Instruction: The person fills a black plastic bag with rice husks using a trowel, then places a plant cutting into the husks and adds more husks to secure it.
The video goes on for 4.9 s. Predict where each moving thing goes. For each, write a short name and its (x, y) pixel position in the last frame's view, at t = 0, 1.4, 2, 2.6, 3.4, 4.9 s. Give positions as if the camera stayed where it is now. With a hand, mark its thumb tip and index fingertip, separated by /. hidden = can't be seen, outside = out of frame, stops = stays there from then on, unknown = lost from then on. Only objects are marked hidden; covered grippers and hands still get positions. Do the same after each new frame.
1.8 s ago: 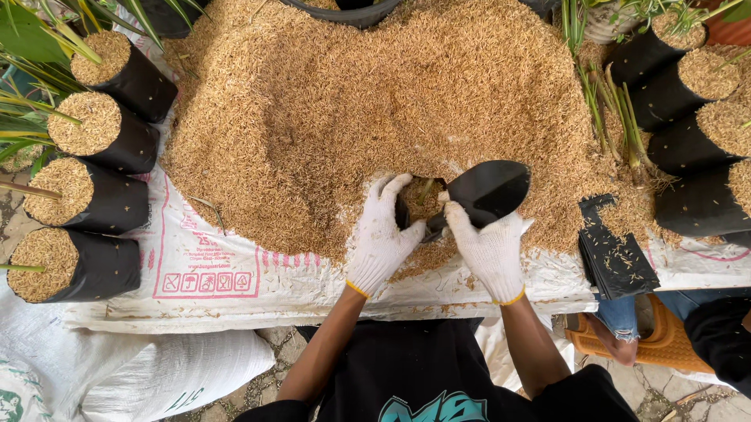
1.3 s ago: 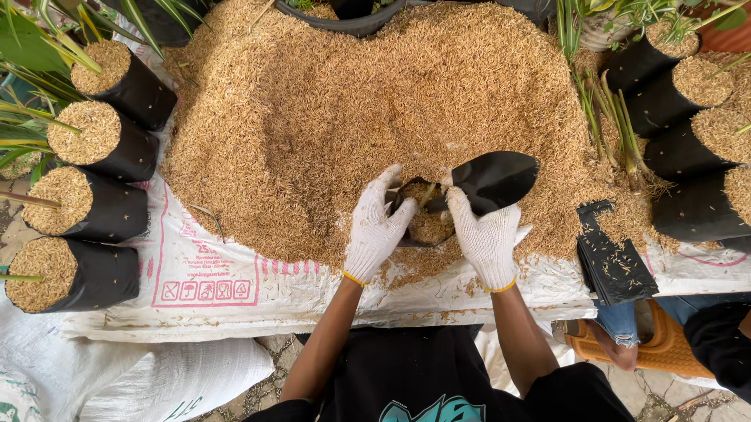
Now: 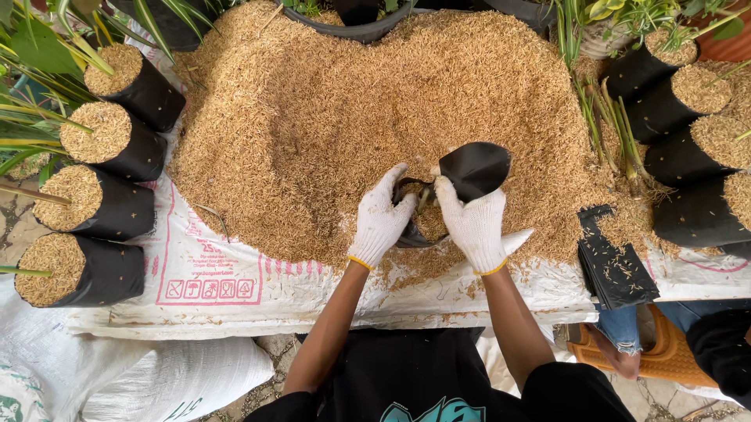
black garden trowel: (472, 172) (475, 176) (475, 194) (488, 207) (499, 190) (488, 179)
left hand: (411, 194)/(406, 163) (423, 214)/(420, 204) (422, 212)/(422, 203) (401, 208)/(399, 170) (406, 193)/(405, 166) (426, 210)/(428, 202)
right hand: (438, 175)/(441, 182) (444, 183)/(449, 182) (445, 201)/(444, 209) (442, 197)/(507, 201) (447, 197)/(463, 197) (454, 188)/(469, 180)

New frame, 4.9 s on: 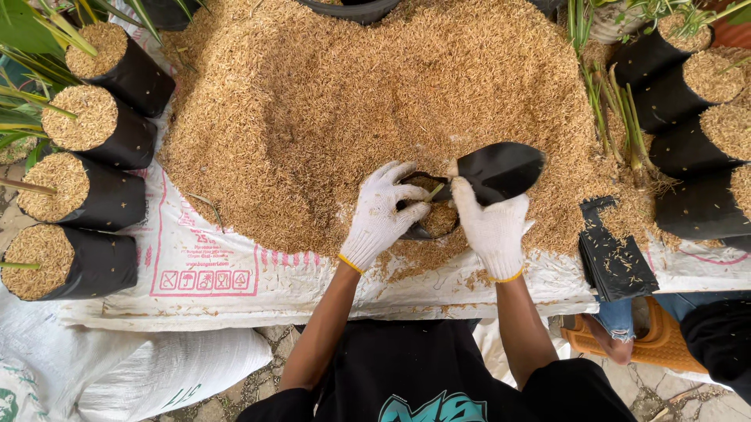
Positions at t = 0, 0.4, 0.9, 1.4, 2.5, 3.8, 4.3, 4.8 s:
black garden trowel: (493, 173) (484, 183) (479, 195) (493, 196) (492, 206) (494, 174) (488, 173) (505, 189)
left hand: (428, 205)/(430, 196) (425, 207)/(422, 197) (421, 210)/(421, 199) (420, 215)/(416, 201) (399, 215)/(393, 167) (418, 194)/(413, 161) (411, 183)/(407, 150) (398, 191)/(389, 154)
right hand: (458, 183)/(473, 174) (448, 193)/(454, 198) (447, 205)/(464, 195) (456, 204)/(475, 189) (448, 205)/(507, 185) (454, 184)/(468, 186) (461, 179)/(480, 179) (455, 189)/(484, 175)

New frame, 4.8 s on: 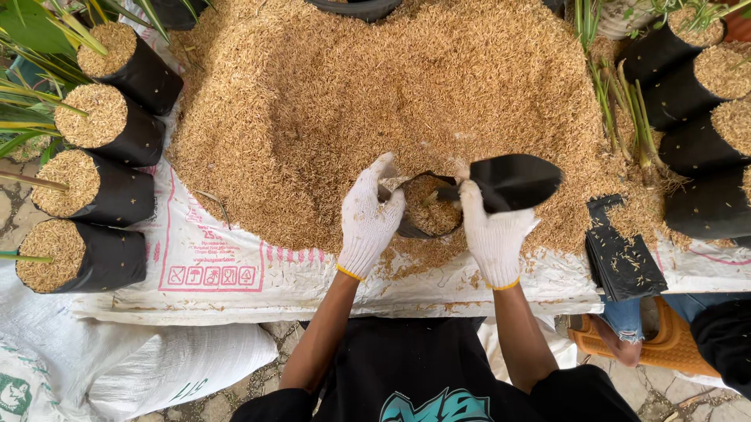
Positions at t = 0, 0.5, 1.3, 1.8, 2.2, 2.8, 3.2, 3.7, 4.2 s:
black garden trowel: (506, 184) (496, 193) (489, 171) (488, 165) (487, 164) (502, 172) (584, 162) (475, 161) (485, 137)
left hand: (398, 187)/(389, 151) (419, 211)/(389, 153) (418, 195)/(406, 153) (415, 192)/(409, 158) (416, 184)/(412, 156) (402, 193)/(401, 159) (399, 203)/(393, 164) (415, 258)/(384, 178) (418, 243)/(387, 182)
right hand: (455, 185)/(484, 170) (450, 187)/(501, 178) (451, 183)/(468, 182) (445, 178)/(464, 169) (450, 170)/(464, 164) (463, 177)/(474, 173) (530, 154)/(543, 134) (480, 191)/(488, 158) (475, 159)/(468, 142)

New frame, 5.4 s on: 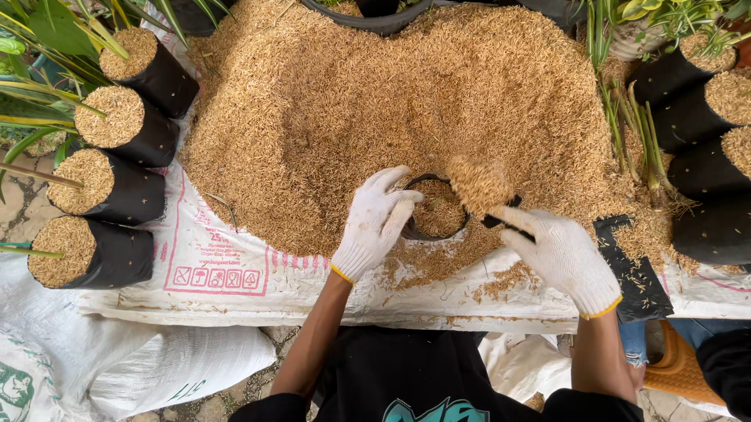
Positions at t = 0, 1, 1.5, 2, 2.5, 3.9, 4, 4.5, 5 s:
black garden trowel: (493, 203) (474, 220) (484, 234) (488, 218) (476, 207) (551, 139) (559, 144) (491, 185) (458, 183)
green plant cutting: (419, 205) hidden hidden hidden hidden hidden hidden (432, 196) (439, 189)
left hand: (411, 203)/(421, 197) (422, 192)/(432, 178) (418, 196)/(430, 182) (425, 210)/(427, 197) (437, 207)/(440, 195) (442, 212)/(441, 201) (443, 210)/(442, 200) (430, 208)/(428, 200) (432, 210)/(432, 202)
right hand: (503, 227)/(493, 208) (490, 245)/(481, 229) (512, 260)/(500, 245) (520, 240)/(509, 225) (500, 228)/(495, 213) (549, 187)/(538, 166) (524, 169)/(542, 152) (456, 182)/(461, 167) (454, 191)/(452, 182)

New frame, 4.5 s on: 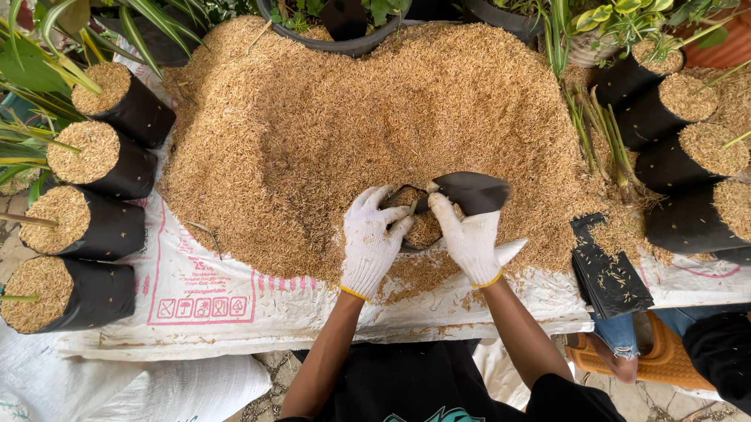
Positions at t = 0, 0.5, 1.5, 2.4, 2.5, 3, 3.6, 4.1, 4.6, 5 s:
black garden trowel: (467, 193) (435, 193) (471, 209) (474, 191) (463, 186) (462, 199) (478, 201) (464, 201) (444, 213) (446, 214)
left hand: (412, 220)/(409, 212) (413, 222)/(413, 214) (403, 225)/(407, 195) (413, 194)/(410, 170) (415, 198)/(415, 172) (405, 206)/(408, 175) (403, 211)/(395, 178) (403, 213)/(397, 183) stops
right hand: (433, 193)/(437, 178) (433, 202)/(430, 194) (440, 202)/(442, 195) (443, 186)/(447, 183) (430, 182)/(434, 174) (446, 198)/(448, 177) (449, 196)/(448, 189) (437, 196)/(438, 186) (422, 209)/(429, 189) (422, 208)/(428, 192)

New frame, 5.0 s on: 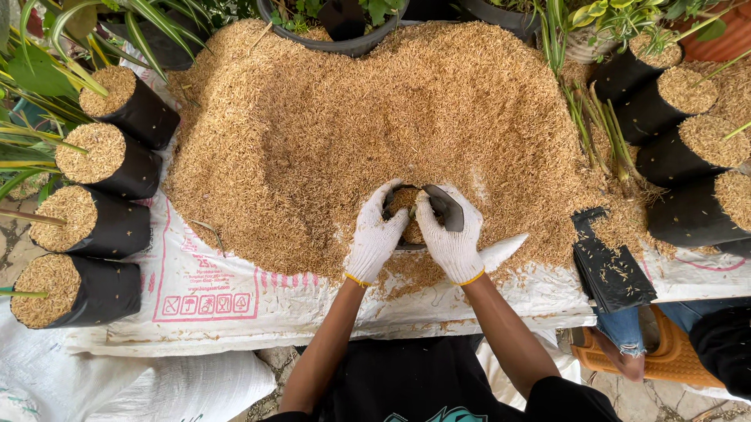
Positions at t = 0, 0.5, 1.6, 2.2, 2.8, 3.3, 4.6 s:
black garden trowel: (445, 207) (447, 209) (459, 204) (448, 179) (483, 182) (470, 166) (473, 134)
left hand: (403, 209)/(401, 178) (403, 209)/(402, 177) (411, 226)/(410, 220) (397, 201)/(397, 172) (388, 197)/(387, 176) (401, 244)/(379, 195) (420, 257)/(377, 193)
right hand: (422, 202)/(427, 186) (424, 201)/(426, 187) (432, 197)/(439, 187) (414, 172)/(420, 164) (472, 198)/(470, 191) (470, 188)/(472, 180) (505, 151)/(515, 152)

